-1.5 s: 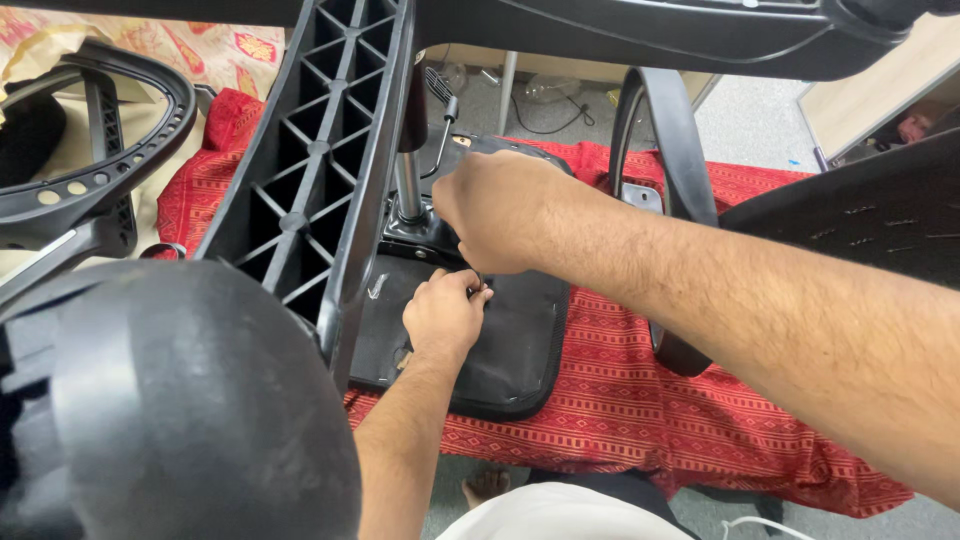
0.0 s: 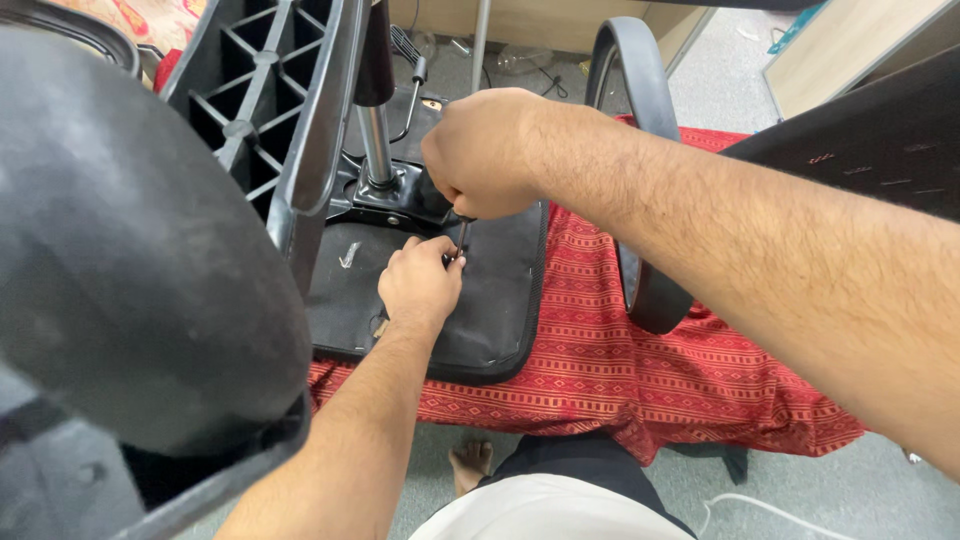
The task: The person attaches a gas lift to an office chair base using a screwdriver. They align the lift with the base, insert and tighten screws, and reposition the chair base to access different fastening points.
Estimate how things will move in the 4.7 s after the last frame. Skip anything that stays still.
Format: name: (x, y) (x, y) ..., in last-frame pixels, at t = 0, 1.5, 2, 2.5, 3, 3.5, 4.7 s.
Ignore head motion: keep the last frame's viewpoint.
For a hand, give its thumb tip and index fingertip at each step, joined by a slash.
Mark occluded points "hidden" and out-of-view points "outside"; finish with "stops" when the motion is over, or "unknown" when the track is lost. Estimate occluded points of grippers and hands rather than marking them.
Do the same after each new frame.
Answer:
right hand: (472, 200)/(480, 205) (422, 206)/(470, 188) (465, 190)/(481, 178) (429, 203)/(467, 178) (490, 181)/(484, 180) (421, 180)/(485, 181) (464, 186)/(489, 174)

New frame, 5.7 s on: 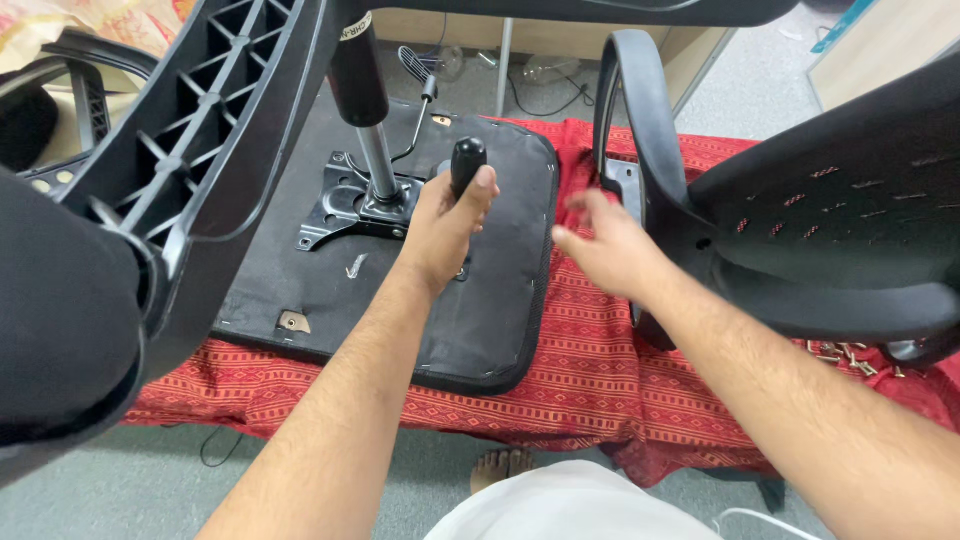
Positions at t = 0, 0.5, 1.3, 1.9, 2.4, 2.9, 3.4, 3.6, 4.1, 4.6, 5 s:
black-handled screwdriver: (468, 177) (475, 174) (475, 204) (464, 178) (464, 197) (480, 200) (465, 174) (467, 172) (460, 180) (476, 189) (454, 171)
left hand: (488, 169)/(490, 199) (464, 123)/(487, 171) (504, 148)/(476, 167) (505, 142)/(505, 174) (465, 149)/(488, 177) (506, 146)/(519, 164) (499, 154)/(479, 166) (505, 137)/(495, 171) (452, 124)/(485, 149) (506, 138)/(503, 151) (486, 142)/(474, 158)
right hand: (554, 236)/(568, 203) (567, 413)/(575, 313) (558, 438)/(572, 333) (556, 428)/(570, 325) (560, 432)/(573, 328) (554, 433)/(569, 329) stops

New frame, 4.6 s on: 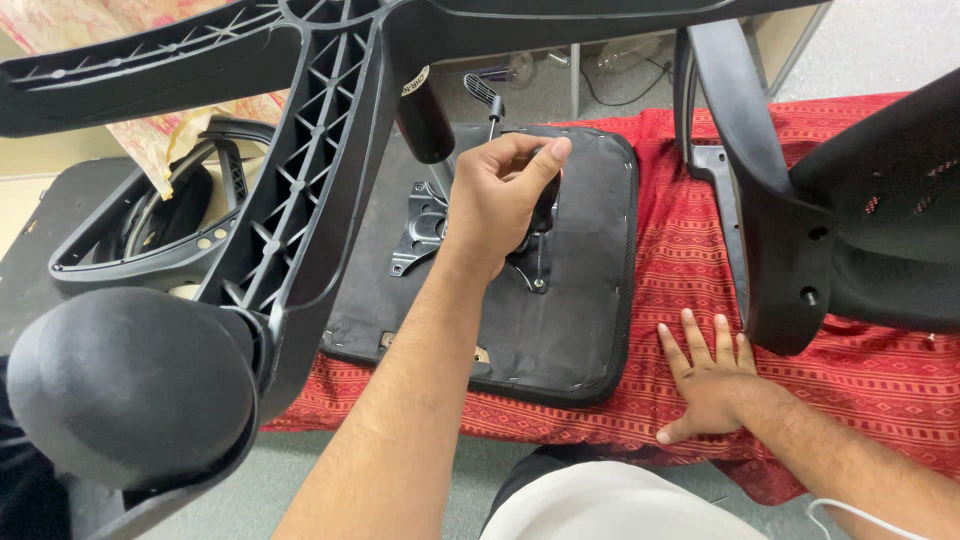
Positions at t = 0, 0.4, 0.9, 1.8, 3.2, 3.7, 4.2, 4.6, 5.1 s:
black-handled screwdriver: (542, 202) (517, 187) (511, 200) (493, 203) (531, 179) (532, 195) (529, 201) (520, 224) (526, 215)
left hand: (565, 145)/(565, 157) (545, 151)/(536, 169) (491, 142)/(526, 164) (521, 166)/(527, 198) (564, 149)/(564, 180) (522, 143)/(557, 171) (519, 148)/(544, 177) (513, 152)/(531, 190) (510, 140)/(533, 183)

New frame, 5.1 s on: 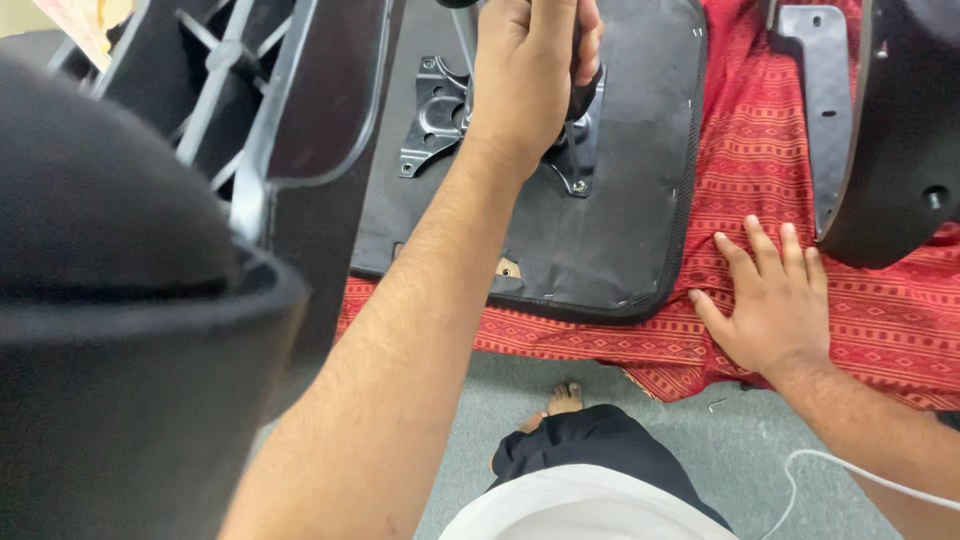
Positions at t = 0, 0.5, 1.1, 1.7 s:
black star-shaped chair base with casters: (247, 90) (247, 90) (247, 90) outside
left hand: outside/(588, 40) outside/(602, 35) outside/(632, 9) outside
right hand: (694, 296)/(724, 233) (693, 297)/(722, 236) (653, 109)/outside (427, 232)/(222, 16)

